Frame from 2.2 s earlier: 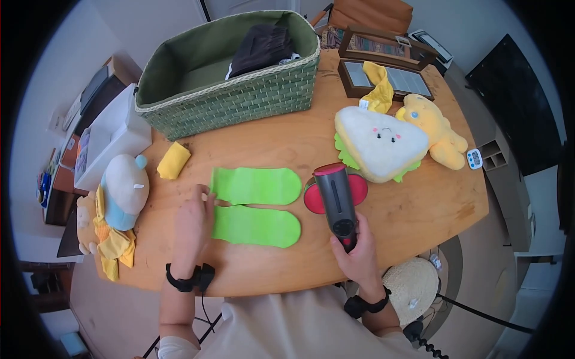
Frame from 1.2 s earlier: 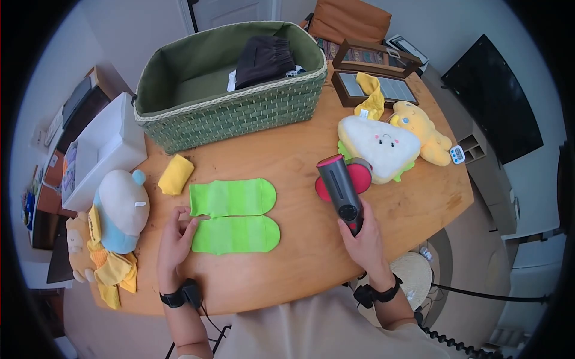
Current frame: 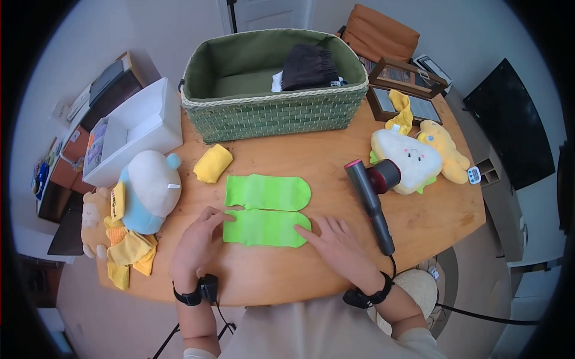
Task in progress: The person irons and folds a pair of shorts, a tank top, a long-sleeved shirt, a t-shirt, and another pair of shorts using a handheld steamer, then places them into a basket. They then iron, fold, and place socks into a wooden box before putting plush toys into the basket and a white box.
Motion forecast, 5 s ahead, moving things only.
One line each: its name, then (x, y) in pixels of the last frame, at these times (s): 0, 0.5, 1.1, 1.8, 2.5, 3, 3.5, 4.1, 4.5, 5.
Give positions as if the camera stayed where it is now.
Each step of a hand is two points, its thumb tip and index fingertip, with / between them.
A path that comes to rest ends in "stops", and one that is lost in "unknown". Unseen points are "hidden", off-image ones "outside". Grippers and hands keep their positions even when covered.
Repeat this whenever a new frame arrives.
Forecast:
bright green sock: (266, 228) (289, 233) (290, 237) (293, 245) (296, 252) (292, 233) (291, 229) (298, 242) (298, 239) (299, 244)
bright green sock: (268, 192) (268, 192) (267, 189) (292, 235) (293, 235) (290, 230) (289, 225) (297, 239) (297, 236) (297, 242)
left hand: (221, 233)/(229, 221) (226, 237)/(228, 227) (229, 195)/(228, 189) (254, 259)/(251, 256) (267, 258)/(267, 246) (268, 246)/(288, 230) (281, 265)/(290, 235) (293, 274)/(285, 275) (303, 278)/(297, 270) (289, 263)/(282, 258)
right hand: (320, 243)/(308, 228) (325, 229)/(324, 220) (314, 199)/(310, 191) (340, 236)/(340, 232) (338, 240)/(340, 237) (341, 252)/(331, 240) (318, 264)/(317, 256) (314, 268)/(313, 259) (313, 270)/(312, 258) (312, 269)/(307, 257)

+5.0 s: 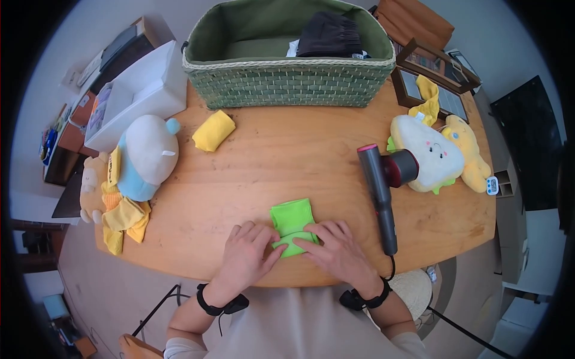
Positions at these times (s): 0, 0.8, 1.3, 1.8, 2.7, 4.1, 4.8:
bright green sock: (294, 230) (302, 224) (298, 251) (200, 178) (187, 171) stops
bright green sock: (293, 226) (302, 221) (298, 249) (200, 177) (187, 171) stops
golden yellow NEOBIO sock: (124, 215) (124, 215) (124, 215) (124, 215) (124, 215) (135, 212) (256, 205)
left hand: (281, 248)/(273, 242) (292, 237)/(292, 221) (294, 264)/(299, 234) (204, 186)/(179, 162) (212, 203)/(208, 175) (142, 225)/(129, 217) (235, 231)/(249, 212)
right hand: (304, 258)/(301, 244) (312, 241)/(310, 220) (302, 256)/(306, 247) (306, 268)/(306, 256) (312, 276)/(316, 272) (311, 258)/(327, 264) (311, 256)/(319, 251)

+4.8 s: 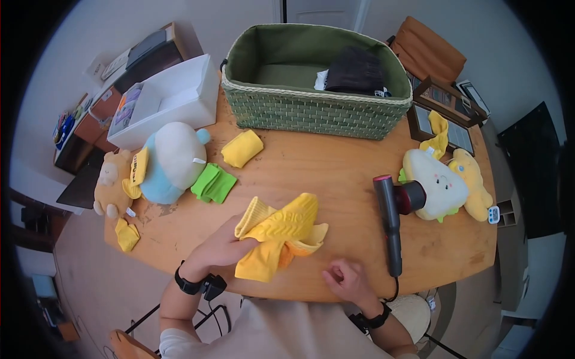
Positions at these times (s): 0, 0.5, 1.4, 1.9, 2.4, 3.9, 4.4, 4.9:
golden yellow NEOBIO sock: (283, 221) (231, 214) (319, 229) (358, 254) (408, 258) (309, 262) stops
pale yellow sock with orange grips: (268, 257) (220, 251) (303, 264) (285, 247) (329, 213) (330, 231) (321, 229) (327, 215)
pale yellow sock with orange grips: (310, 241) (222, 198) (225, 210) stops
left hand: (261, 243)/(275, 226) (212, 232)/(219, 206) (292, 240)/(300, 222) (281, 252)/(289, 238) (315, 212)/(325, 205) (288, 208)/(280, 208) (299, 228)/(298, 220) (302, 226)/(306, 210)
right hand: (323, 272)/(332, 269) (321, 271)/(329, 268) (317, 275)/(329, 243) (383, 256)/(375, 255) (448, 260)/(435, 239) (307, 292)/(303, 272) (355, 233)/(358, 219) (381, 246)/(401, 232)

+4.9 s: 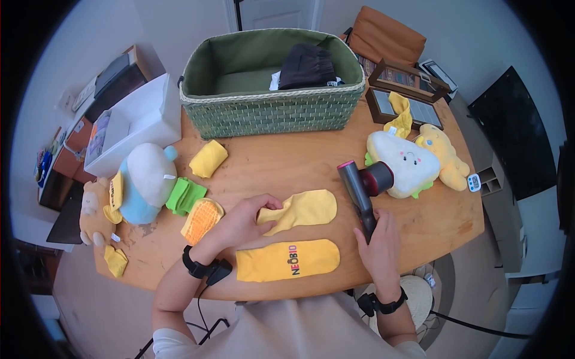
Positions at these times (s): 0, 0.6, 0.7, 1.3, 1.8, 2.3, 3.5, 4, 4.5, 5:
gray and red handheld steamer: (361, 190) (368, 189) (364, 194) (335, 207) (294, 211) (257, 206) (400, 223) (400, 219) (364, 229) (327, 238)
golden yellow NEOBIO sock: (287, 260) (287, 260) (287, 260) (287, 260) (287, 260) (287, 260) (287, 260) (314, 246) (309, 236) (303, 233)
pale yellow sock with orange grips: (299, 210) (295, 209) (293, 209) (285, 223) (285, 223) (285, 223) (271, 178) (278, 176) stops
left hand: (274, 223)/(275, 207) (260, 216)/(260, 204) (260, 218)/(259, 207) (247, 214)/(240, 205) (229, 193)/(223, 200) (197, 175)/(198, 190) (244, 152)/(237, 144) (332, 223)/(329, 215) (277, 246)/(267, 241) (243, 219)/(236, 219)
right hand: (358, 231)/(375, 214) (366, 232)/(383, 214) (370, 236)/(387, 214) (366, 244)/(364, 219) (332, 240)/(326, 214) (296, 241)/(288, 214) (387, 266)/(398, 236) (387, 266)/(397, 235) (388, 263)/(389, 239) (362, 267)/(357, 245)

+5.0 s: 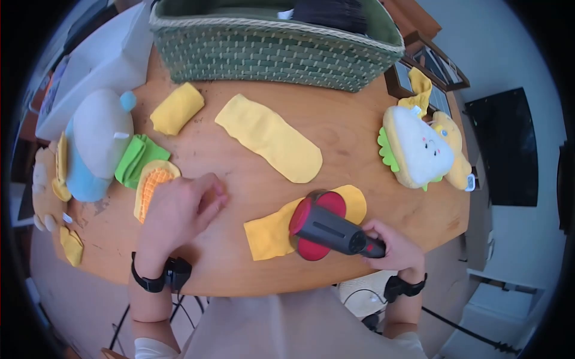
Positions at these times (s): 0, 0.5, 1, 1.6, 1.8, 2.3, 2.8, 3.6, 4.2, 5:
gray and red handheld steamer: (326, 226) (259, 241) (371, 202) (397, 205) (398, 203) (396, 207) stops
golden yellow NEOBIO sock: (286, 229) (286, 229) (286, 229) (286, 229) (286, 229) (311, 222) (297, 240) (297, 212) (297, 212) (280, 202)
pale yellow sock with orange grips: (270, 138) (270, 138) (270, 138) (270, 138) (270, 138) (270, 138) (270, 138) (275, 139) (293, 149) (282, 143)
left hand: (221, 199)/(212, 198) (195, 165)/(186, 170) (194, 164)/(193, 169) (227, 184)/(219, 186) (242, 229)/(236, 216) (250, 254)/(258, 244) (258, 225)/(265, 232) (248, 123)/(236, 114) (249, 152)/(244, 112) (173, 212)/(163, 204)
right hand: (363, 264)/(360, 238) (306, 272)/(298, 241) (373, 258)/(386, 231) (388, 240)/(407, 226) (393, 243)/(413, 238) (345, 232)/(341, 213) (339, 237)/(343, 225) (311, 170)/(313, 157) (355, 186)/(361, 163) (282, 230)/(284, 199)

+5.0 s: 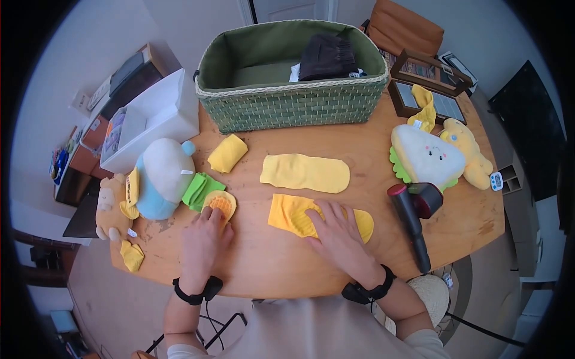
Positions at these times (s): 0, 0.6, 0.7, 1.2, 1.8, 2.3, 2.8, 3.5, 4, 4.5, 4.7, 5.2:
gray and red handheld steamer: (411, 214) (411, 214) (411, 214) (411, 214) (410, 208) (417, 212) (375, 232) (358, 228) (295, 230) (395, 210) (415, 221) (442, 220)
golden yellow NEOBIO sock: (310, 218) (309, 163) (318, 163) stops
pale yellow sock with orange grips: (305, 172) (299, 136) stops
pale yellow sock with orange grips: (219, 207) (237, 225) (242, 225) (292, 240) (320, 221) stops
left hand: (227, 227)/(219, 220) (218, 218)/(224, 212) (223, 222)/(230, 216) (284, 245)/(284, 219) (280, 228)/(277, 207) (274, 221)/(262, 220) (261, 229)/(251, 228) (243, 221)/(234, 217) (233, 207)/(229, 213) (240, 210)/(232, 216) stops
right hand: (311, 239)/(311, 214) (311, 171)/(305, 154) (298, 187)/(292, 165) (288, 233)/(289, 227) (404, 233)/(416, 224) (409, 243)/(423, 229) (388, 261)/(389, 245) (365, 253)/(365, 238) (313, 248)/(309, 234) (388, 248)/(399, 222) (405, 252)/(418, 230) (428, 246)/(444, 229)

